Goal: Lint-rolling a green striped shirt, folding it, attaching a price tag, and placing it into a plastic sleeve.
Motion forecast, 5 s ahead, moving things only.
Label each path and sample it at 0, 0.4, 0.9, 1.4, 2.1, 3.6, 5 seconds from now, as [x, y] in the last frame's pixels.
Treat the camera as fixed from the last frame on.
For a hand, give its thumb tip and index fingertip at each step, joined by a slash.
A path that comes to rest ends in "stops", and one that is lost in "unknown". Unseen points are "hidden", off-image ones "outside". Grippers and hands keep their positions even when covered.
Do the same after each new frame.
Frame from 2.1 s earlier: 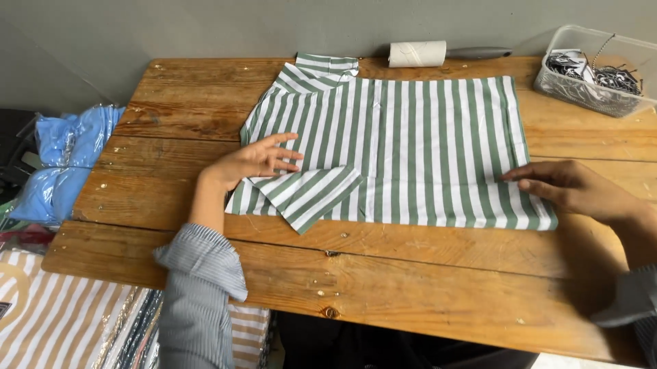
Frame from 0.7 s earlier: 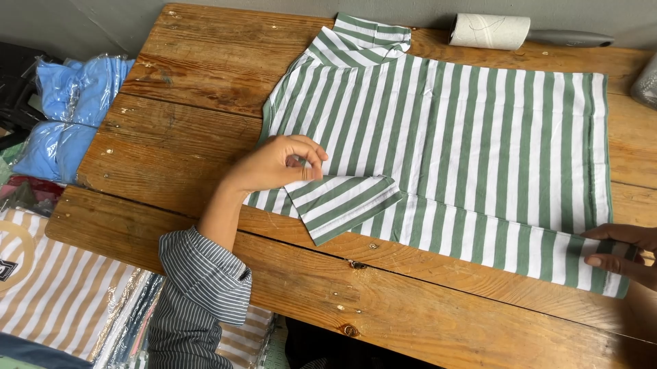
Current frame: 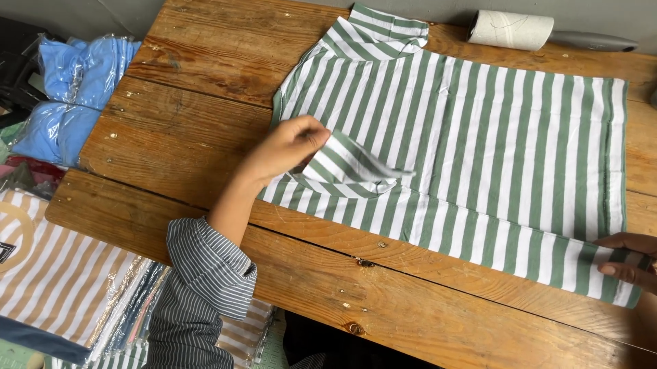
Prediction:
green and white striped shirt: [441, 156] [441, 158] [426, 157] [459, 148] [440, 161] stops
lint roller with gray handle: [542, 34] [542, 34] [542, 34] [542, 34] [542, 34] [528, 23] [637, 111]
left hand: [326, 146]/[325, 144] [328, 154]/[344, 116] [328, 151]/[330, 109] [351, 35]/[333, 2] [292, 63]/[297, 44] [364, 132]/[365, 98] [359, 121]/[357, 85]
right hand: [602, 268]/[596, 250] [598, 270]/[593, 249] [605, 275]/[613, 255] [586, 73]/[574, 32] [605, 118]/[608, 93] [550, 41]/[565, 29] [635, 170]/[647, 123]

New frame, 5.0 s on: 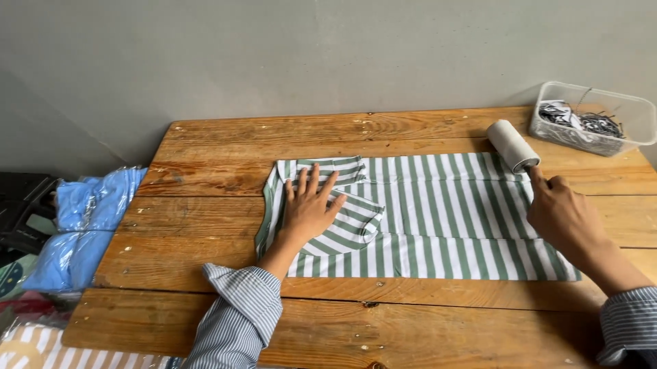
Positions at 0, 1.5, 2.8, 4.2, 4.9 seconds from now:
lint roller with gray handle: [523, 158] [524, 202] [523, 249] [382, 207] [450, 112]
left hand: [343, 196]/[335, 171] [345, 195]/[337, 170] [365, 268]/[357, 232] [282, 304]/[274, 278] [429, 257]/[434, 226]
right hand: [538, 195]/[532, 164] [569, 232]/[549, 215] [563, 299]/[544, 259] [430, 230]/[408, 205] [534, 179]/[528, 157]

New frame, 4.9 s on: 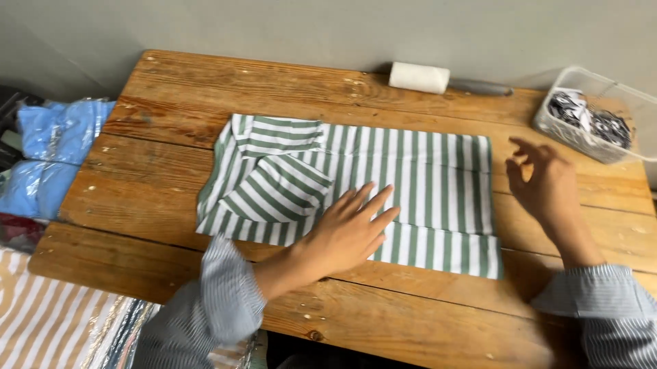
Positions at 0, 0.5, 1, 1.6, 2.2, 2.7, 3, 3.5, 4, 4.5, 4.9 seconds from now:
green and white striped shirt: [351, 190] [351, 188] [421, 199] [415, 193] [383, 179] [376, 192] stops
lint roller with gray handle: [441, 81] [441, 81] [441, 81] [441, 81] [441, 81] [441, 81] [437, 86] [450, 185] [452, 134] [391, 173] [387, 115]
left hand: [382, 232]/[394, 201] [478, 148]/[478, 141] [555, 139]/[574, 136] [419, 76]/[436, 85] [320, 102]/[337, 107] [437, 277]/[454, 230] [446, 282]/[460, 234] [444, 282]/[457, 234] [452, 275]/[457, 229] [449, 273]/[455, 227] [444, 269]/[449, 227]
right hand: [510, 165]/[510, 139] [470, 248]/[510, 194] [541, 275]/[575, 214] [445, 237]/[437, 198] [329, 220]/[321, 196] [474, 92]/[477, 73] [465, 99]/[472, 85] [479, 195]/[472, 176] [484, 152]/[479, 136] [425, 177]/[409, 159] [420, 131]/[409, 110]

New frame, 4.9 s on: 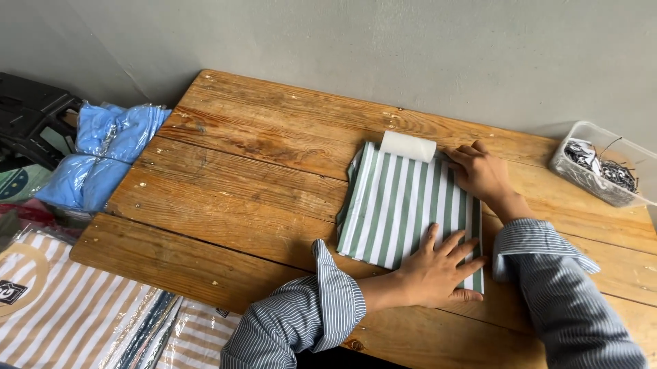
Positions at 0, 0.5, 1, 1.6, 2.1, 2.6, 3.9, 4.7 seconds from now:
green and white striped shirt: [411, 213] [411, 213] [411, 213] [411, 213] [411, 213] [397, 247] [431, 220] [427, 215]
lint roller with gray handle: [429, 151] [408, 152] [399, 234] [379, 300] [517, 288] [474, 270] [541, 232] [492, 216]
left hand: [478, 295]/[480, 259] [478, 293]/[483, 259] [335, 163]/[345, 158] [352, 177]/[368, 160] [419, 232]/[401, 194] [452, 202]/[450, 193] [393, 274]/[406, 254] [407, 261]/[406, 206]
right hand: [456, 169]/[447, 149] [437, 161]/[427, 147] [421, 279]/[411, 243] [398, 361]/[396, 316] [515, 342]/[528, 310] [457, 317]/[467, 297] [519, 277]/[537, 262] [501, 260]/[506, 229]

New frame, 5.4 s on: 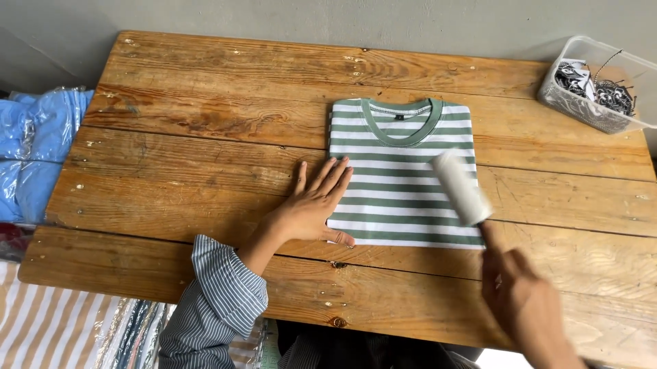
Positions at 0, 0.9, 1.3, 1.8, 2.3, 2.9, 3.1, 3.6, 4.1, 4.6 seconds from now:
lint roller with gray handle: [473, 210] [350, 231] [372, 184] [397, 99] [444, 49] stops
black and white price tag with string: hidden hidden hidden hidden hidden hidden hidden [566, 42] outside hidden
left hand: [354, 247]/[348, 167] [288, 141]/[271, 109] [324, 180]/[298, 134] [397, 244]/[400, 195] [392, 237]/[398, 193] [358, 162]/[370, 164] [359, 161]/[371, 163] [359, 161]/[370, 164] [358, 164]/[369, 167] [375, 95]/[373, 83]
right hand: [486, 254]/[486, 217] [383, 277]/[363, 241] [411, 224]/[390, 188] [441, 122]/[415, 100] [475, 68]/[462, 49] [541, 47]/[553, 27] [560, 53]/[550, 36] [583, 33]/[585, 25] outside [395, 94]/[390, 86]

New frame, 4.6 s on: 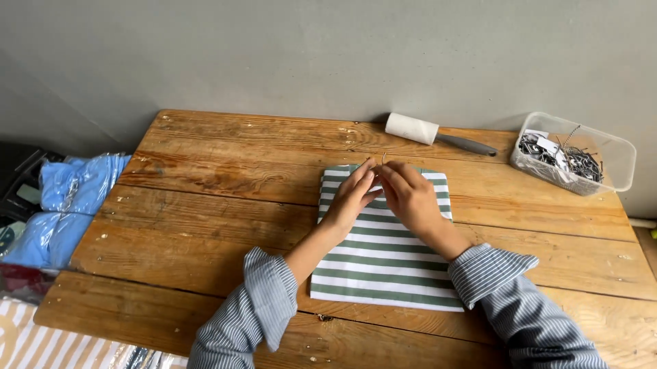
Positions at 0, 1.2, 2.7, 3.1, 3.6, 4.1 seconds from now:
left hand: [368, 172]/[370, 161] [385, 206]/[374, 206] [376, 185]/[382, 177] [377, 180]/[381, 176] stops
right hand: [384, 173]/[379, 166] [398, 174]/[401, 170] [401, 180]/[394, 174] stops

